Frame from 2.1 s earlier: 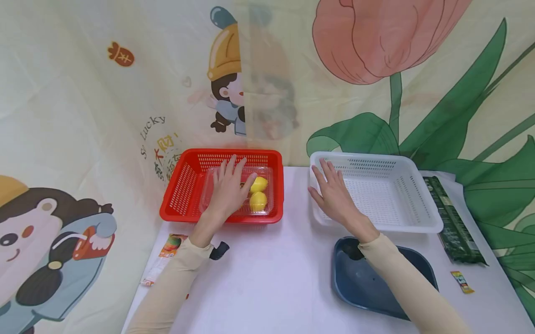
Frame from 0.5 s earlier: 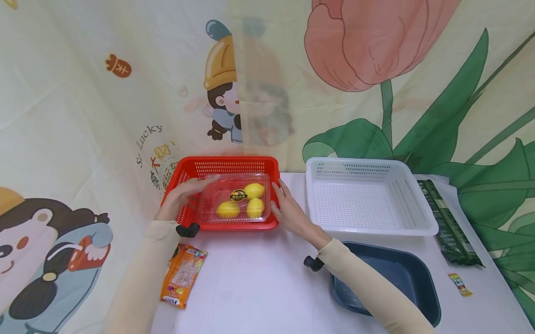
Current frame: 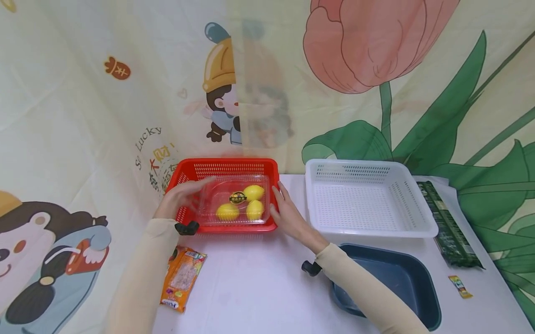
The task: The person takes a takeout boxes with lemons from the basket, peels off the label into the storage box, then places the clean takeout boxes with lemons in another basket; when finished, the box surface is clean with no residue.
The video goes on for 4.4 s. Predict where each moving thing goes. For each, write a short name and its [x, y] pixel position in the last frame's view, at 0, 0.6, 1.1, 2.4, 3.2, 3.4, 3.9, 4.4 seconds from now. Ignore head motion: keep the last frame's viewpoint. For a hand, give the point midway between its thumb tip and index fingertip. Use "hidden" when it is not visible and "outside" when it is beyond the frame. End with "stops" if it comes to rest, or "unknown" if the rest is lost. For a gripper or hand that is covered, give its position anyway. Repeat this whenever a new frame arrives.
clear plastic takeout box with lemons: [234, 199] [234, 199] [235, 198] [228, 201] [222, 246] [222, 258] [228, 282] [233, 283]
round black and gold label sticker: [237, 198] [238, 197] [239, 197] [232, 199] [224, 250] [223, 263] [232, 286] [238, 287]
left hand: [212, 182] [215, 183] [214, 178] [206, 174] [194, 211] [193, 222] [196, 247] [204, 248]

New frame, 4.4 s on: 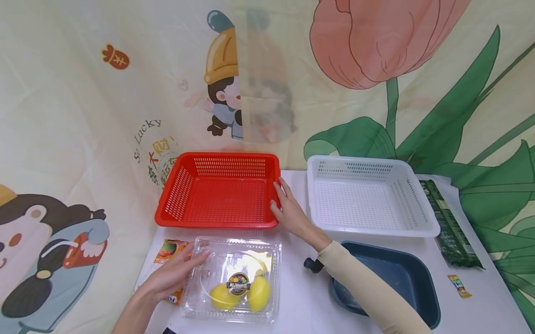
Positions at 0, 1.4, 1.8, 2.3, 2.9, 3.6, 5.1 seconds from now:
round black and gold label sticker: [238, 284] [237, 281] [237, 281] [235, 285] [237, 285] [295, 257] [351, 267]
right hand: [271, 192] [239, 217] [226, 272] [232, 288] [235, 289] [293, 262] [349, 269]

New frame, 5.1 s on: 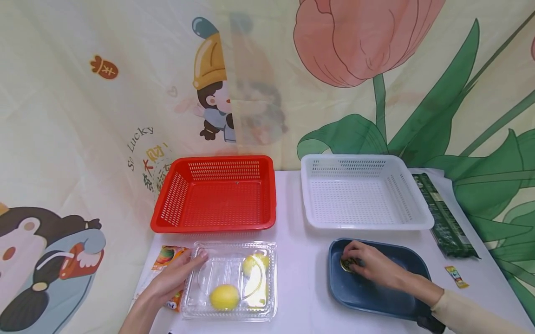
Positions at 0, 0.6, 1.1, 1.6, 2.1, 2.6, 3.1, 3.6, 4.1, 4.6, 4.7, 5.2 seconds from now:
clear plastic takeout box with lemons: [230, 281] [230, 281] [230, 281] [231, 280] [231, 281] [231, 281] [231, 282] [231, 282] [231, 282] [232, 281] [233, 280] [248, 269]
left hand: [202, 251] [201, 252] [202, 250] [203, 251] [203, 251] [203, 252] [203, 253] [202, 251] [202, 252] [204, 250] [205, 249] [215, 232]
right hand: [345, 266] [345, 266] [347, 265] [350, 242] [376, 202] [399, 190] [407, 186] stops

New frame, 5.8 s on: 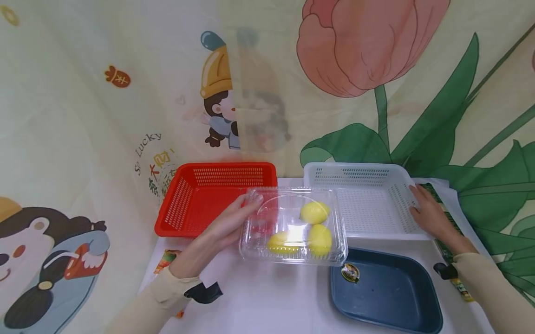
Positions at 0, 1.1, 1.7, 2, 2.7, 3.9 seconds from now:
clear plastic takeout box with lemons: [293, 226] [351, 190] [368, 189] [369, 190] [362, 196] [362, 198]
left hand: [259, 198] [319, 168] [332, 169] [334, 170] [334, 176] [331, 179]

